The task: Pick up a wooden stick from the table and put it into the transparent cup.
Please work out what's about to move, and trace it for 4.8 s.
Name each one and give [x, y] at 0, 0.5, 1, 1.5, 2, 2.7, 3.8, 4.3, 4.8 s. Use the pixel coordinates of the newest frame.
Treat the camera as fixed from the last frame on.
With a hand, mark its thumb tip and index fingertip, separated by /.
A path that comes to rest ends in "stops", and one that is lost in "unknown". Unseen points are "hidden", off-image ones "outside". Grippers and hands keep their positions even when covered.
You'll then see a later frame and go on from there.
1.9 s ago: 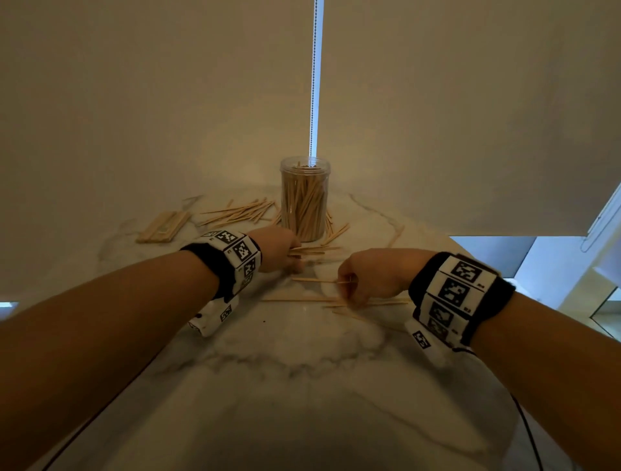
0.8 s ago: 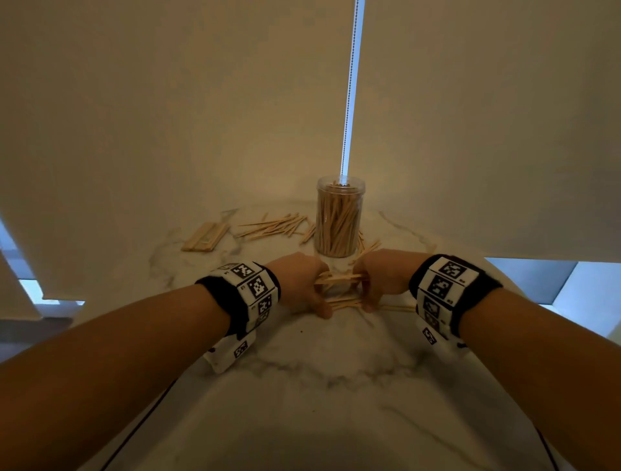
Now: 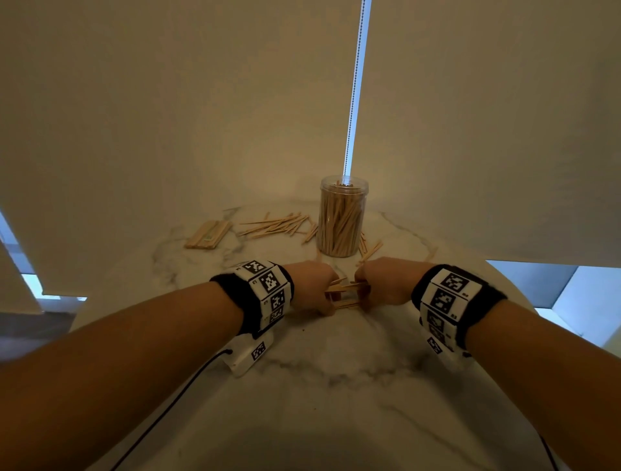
bunch of wooden sticks: [346, 291] [341, 293] [337, 270] [326, 209] [295, 201] [295, 207] [337, 210] [295, 198] [302, 189]
left hand: [336, 309]/[333, 296] [336, 308]/[327, 296] [304, 264]/[298, 273] [317, 172]/[323, 215] [274, 164]/[292, 180] [296, 193]/[304, 207] [362, 195]/[350, 216] [282, 171]/[289, 178] [301, 163]/[300, 167]
right hand: [361, 303]/[365, 295] [362, 303]/[363, 300] [369, 279]/[381, 293] [342, 222]/[339, 233] [317, 226]/[312, 231] [313, 221]/[293, 222] [349, 150]/[347, 146] [300, 226]/[311, 237] [305, 205]/[309, 222]

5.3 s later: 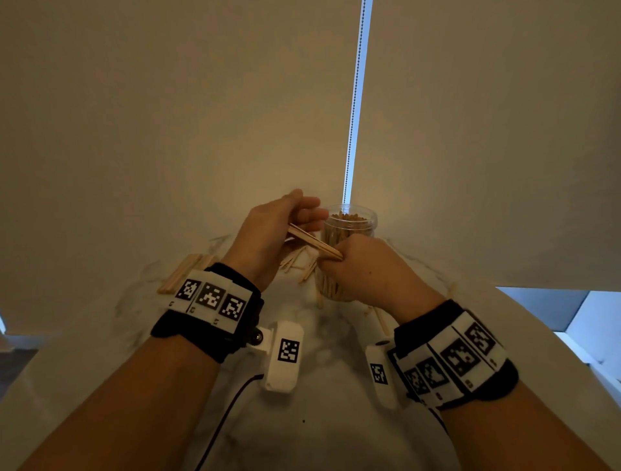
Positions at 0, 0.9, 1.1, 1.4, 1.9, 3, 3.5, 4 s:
bunch of wooden sticks: [318, 244] [319, 233] [335, 224] [367, 200] [344, 223] hidden hidden hidden
bunch of wooden sticks: [293, 260] [293, 260] [293, 260] [293, 260] [293, 260] [293, 260] [297, 247] [308, 250]
left hand: [296, 192]/[318, 203] [304, 205]/[311, 225] [293, 199]/[309, 220] [352, 209]/[309, 193] [358, 243]/[326, 202] [299, 206]/[283, 226] [315, 242]/[283, 237] [304, 265]/[291, 261]
right hand: [320, 257]/[334, 277] [319, 213]/[338, 236] [350, 201]/[366, 232] [374, 179]/[393, 196] [339, 209]/[351, 208] [399, 269]/[428, 276] [378, 261]/[379, 259] [370, 272]/[376, 272]

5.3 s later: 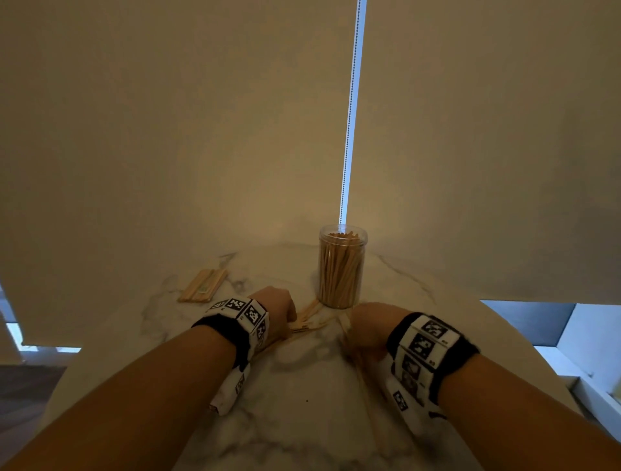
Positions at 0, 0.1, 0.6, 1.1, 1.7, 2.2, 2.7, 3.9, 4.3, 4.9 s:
bunch of wooden sticks: [294, 325] [296, 324] [283, 310] [282, 311] [278, 319] [286, 320] [269, 267] [295, 248] [296, 247] [322, 253]
left hand: [289, 332]/[293, 314] [297, 335]/[296, 309] [293, 316]/[289, 304] [292, 317]/[288, 305] [294, 326]/[280, 307] [286, 317]/[279, 315] [278, 263]/[280, 265] [292, 215]/[299, 228] [287, 205]/[296, 221] [343, 242]/[346, 245]
right hand: [349, 341]/[366, 347] [362, 315]/[374, 325] [360, 263]/[360, 272] [356, 277]/[351, 280] [347, 326]/[358, 327] [340, 355]/[357, 353] [354, 347]/[365, 353] [300, 304]/[314, 310] [303, 300]/[308, 283] [344, 201]/[351, 199]

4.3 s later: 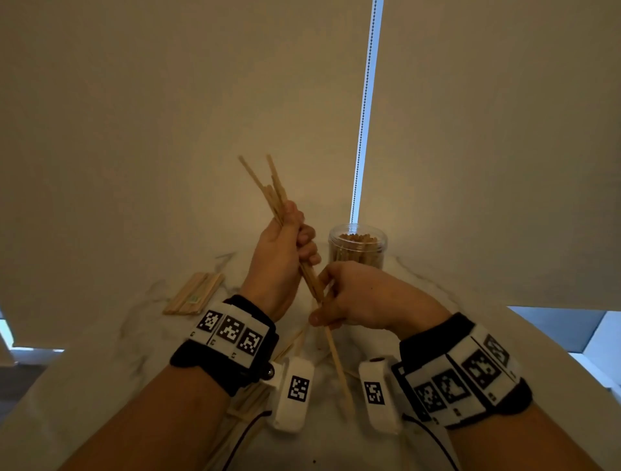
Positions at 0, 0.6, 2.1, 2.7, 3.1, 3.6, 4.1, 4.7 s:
bunch of wooden sticks: [301, 257] [336, 268] [322, 265] [349, 256] [410, 223] [364, 231] [353, 232] [353, 247]
left hand: [290, 200]/[302, 222] [362, 249]/[365, 252] [324, 226]/[331, 256] [338, 230]/[350, 251] [357, 246]/[326, 237] [386, 253]/[362, 227] [375, 258]/[352, 230] [380, 254]/[354, 242]
right hand: [310, 322]/[316, 300] [364, 196]/[372, 193] [343, 226]/[350, 254] [374, 208]/[392, 247] [437, 188]/[438, 221] [350, 208]/[370, 211] [351, 226]/[354, 230] [341, 237]/[349, 239]

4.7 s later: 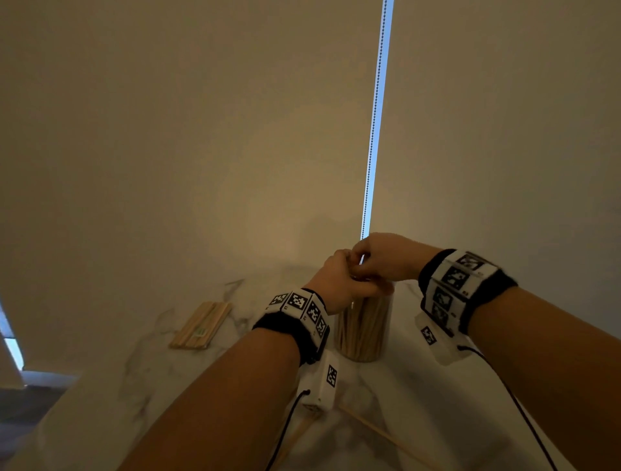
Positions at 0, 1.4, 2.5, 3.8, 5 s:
bunch of wooden sticks: [296, 435] [262, 460] [337, 382] [350, 384] [370, 388]
left hand: [392, 290]/[364, 274] [299, 444]/[251, 422] [342, 383]/[342, 397] [363, 367]/[356, 398] [394, 351]/[399, 384]
right hand: [351, 272]/[359, 273] [374, 442]/[389, 428] outside/[467, 464] outside [388, 320]/[386, 290]

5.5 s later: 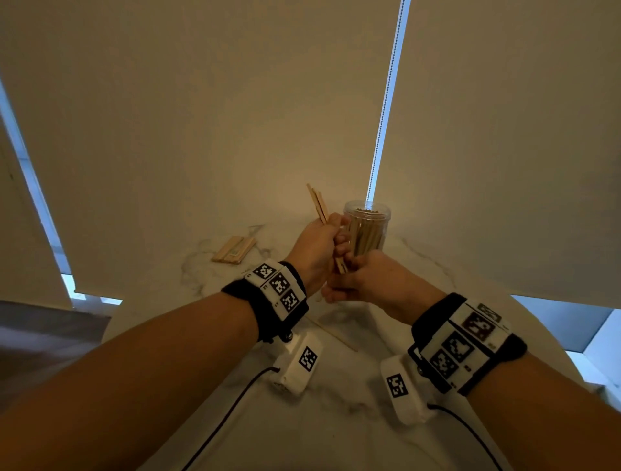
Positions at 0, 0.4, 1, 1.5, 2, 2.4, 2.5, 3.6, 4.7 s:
bunch of wooden sticks: [330, 233] [316, 245] [332, 251] [387, 181] [364, 215] [359, 219] [358, 220] hidden hidden
single wooden stick: hidden [341, 278] [341, 278] [341, 278] [341, 278] [341, 278] [341, 278] [327, 288] [339, 235]
single wooden stick: hidden hidden [324, 293] [324, 293] [324, 293] [324, 293] [324, 293] [255, 312] [312, 235]
left hand: [335, 215]/[347, 222] [329, 228]/[328, 250] [337, 272]/[347, 262] [359, 187]/[336, 179] [373, 229]/[353, 205] [369, 231]/[354, 209] [370, 230]/[353, 208] [248, 307]/[245, 306] [315, 234]/[325, 246]
right hand: [332, 285]/[332, 284] [347, 253]/[344, 255] [329, 237]/[342, 259] [401, 157]/[414, 171] [365, 208]/[374, 208] [350, 204]/[362, 215] [350, 200]/[360, 214] [336, 286]/[343, 285] [338, 242]/[342, 251]

